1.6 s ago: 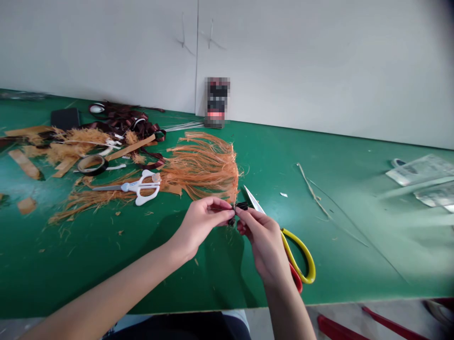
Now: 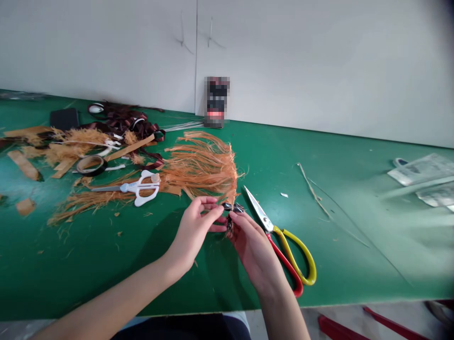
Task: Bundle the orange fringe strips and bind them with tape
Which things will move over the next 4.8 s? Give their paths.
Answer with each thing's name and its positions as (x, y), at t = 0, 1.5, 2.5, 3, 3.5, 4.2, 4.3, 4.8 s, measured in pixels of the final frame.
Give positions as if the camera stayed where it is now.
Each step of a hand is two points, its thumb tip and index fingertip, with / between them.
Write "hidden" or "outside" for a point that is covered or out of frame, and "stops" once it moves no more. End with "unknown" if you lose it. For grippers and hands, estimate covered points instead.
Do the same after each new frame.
left hand: (223, 205)/(217, 202) (213, 224)/(229, 213) (221, 219)/(227, 213) (217, 211)/(220, 206) (213, 218)/(221, 207) (216, 220)/(216, 199) (215, 219)/(215, 196) (218, 220)/(220, 200)
right hand: (232, 212)/(229, 210) (229, 217)/(226, 213) (230, 210)/(226, 222) (224, 214)/(220, 218) (227, 216)/(222, 218) (220, 219)/(219, 213) (224, 218)/(218, 211) (223, 208)/(224, 217)

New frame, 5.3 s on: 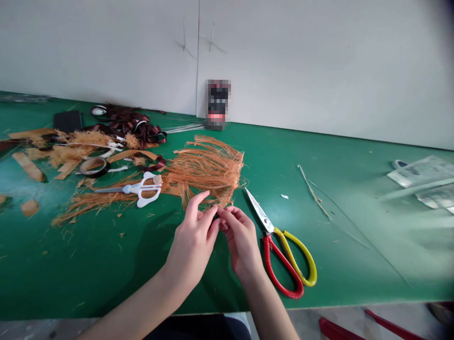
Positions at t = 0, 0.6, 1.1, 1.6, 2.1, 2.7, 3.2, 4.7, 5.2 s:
orange fringe bundle on a wire stem: (213, 171) (212, 170) (212, 171) (212, 175) (211, 175) (216, 174) (221, 166) (176, 100) (218, 121)
left hand: (215, 217)/(220, 209) (219, 214)/(223, 219) (218, 218)/(224, 214) (224, 226)/(232, 226) (225, 226)/(226, 227) (202, 214)/(208, 214) (250, 225)/(249, 232) (243, 185)/(246, 164) (184, 177)/(185, 172)
right hand: (220, 207)/(225, 211) (229, 209)/(227, 209) (230, 213)/(240, 211) (228, 211)/(237, 211) (239, 217)/(239, 221) (261, 204)/(260, 205) (285, 170)/(279, 162) (307, 89)/(307, 79) (316, 111)/(304, 105)

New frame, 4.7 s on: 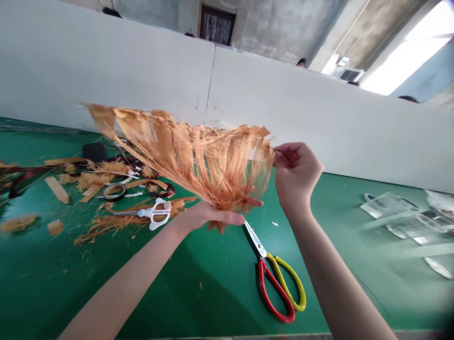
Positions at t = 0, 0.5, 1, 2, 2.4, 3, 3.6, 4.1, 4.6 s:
orange fringe bundle on a wire stem: (199, 156) (223, 165) (212, 183) (209, 187) (210, 193) (208, 194) (214, 190) (221, 187) (208, 183)
left hand: (241, 214)/(243, 198) (196, 205)/(195, 201) (249, 154)/(239, 170) (218, 166)/(235, 157) (218, 174)/(235, 158) (233, 162)/(230, 166) (244, 165)/(244, 155) (200, 106)/(220, 137) unknown
right hand: (277, 157)/(276, 153) (286, 165)/(278, 162) (265, 165)/(257, 167) (254, 175)/(252, 174) (249, 179)/(248, 179) (252, 184)/(249, 185) (276, 178)/(264, 179) (307, 176)/(300, 174) (274, 178)/(271, 177)

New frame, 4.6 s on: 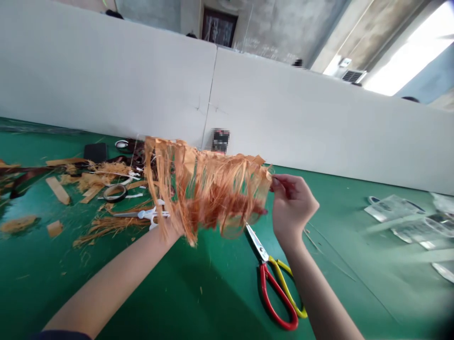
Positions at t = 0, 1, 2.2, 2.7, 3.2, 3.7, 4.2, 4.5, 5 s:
orange fringe bundle on a wire stem: (209, 185) (211, 190) (214, 188) (228, 170) (214, 190) (208, 174) (212, 188) (213, 193) (208, 198)
red and yellow handled scissors: (270, 268) (270, 268) (270, 268) (270, 268) (270, 268) (270, 268) (270, 268) (270, 268) (265, 258)
right hand: (277, 180)/(274, 179) (230, 235)/(228, 232) (305, 191)/(292, 182) (320, 196)/(309, 186) (307, 198)/(294, 192) (277, 197)/(267, 194) (240, 224)/(236, 226) (240, 227)/(235, 230) (252, 242)/(262, 235)

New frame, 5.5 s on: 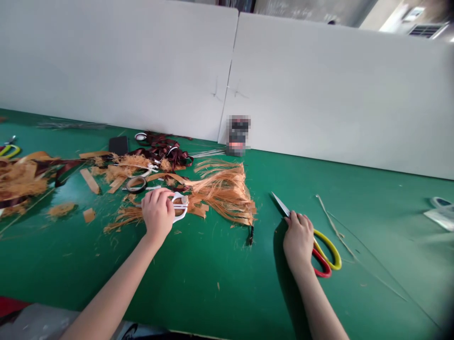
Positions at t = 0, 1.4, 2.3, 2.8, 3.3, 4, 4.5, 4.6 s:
red and yellow handled scissors: (310, 237) (320, 237) (319, 238) (307, 235) stops
white tape roll: hidden (144, 174) (134, 135) (168, 179) (213, 237) (255, 220) (293, 237) (355, 252)
left hand: (167, 197)/(173, 195) (147, 176)/(142, 172) (124, 138)/(121, 131) unknown
right hand: (291, 218)/(289, 212) (292, 215)/(290, 211) (291, 215)/(290, 211) (272, 220)/(288, 204) (229, 249)/(219, 254) (266, 236)/(257, 232) (306, 251)/(294, 249) (366, 273)/(345, 267)

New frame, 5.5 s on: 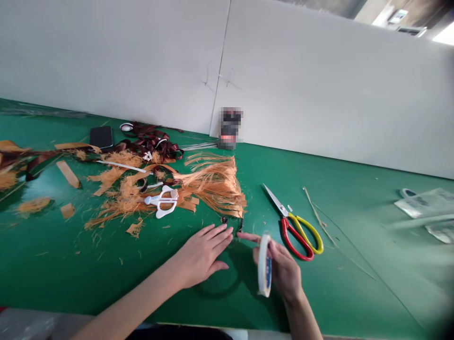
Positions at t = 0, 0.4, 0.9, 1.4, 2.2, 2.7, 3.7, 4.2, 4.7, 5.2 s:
orange fringe bundle on a wire stem: (216, 185) (216, 185) (216, 185) (216, 185) (216, 185) (217, 181) (261, 175) (249, 158) (209, 166) (215, 176)
white tape roll: (277, 248) (254, 251) (299, 251) (330, 270) (267, 239) (255, 238) (303, 229) (277, 212) (241, 218) (253, 239)
small dark ribbon scrap: (224, 221) (197, 221) (150, 215) stops
left hand: (228, 262)/(234, 237) (212, 251)/(208, 230) (204, 251)/(207, 233) (181, 225)/(190, 205) (216, 195)/(224, 190) (190, 206)/(198, 206) (188, 192)/(184, 192) (159, 173)/(167, 171) (157, 182)/(167, 190) (213, 221)/(220, 207)

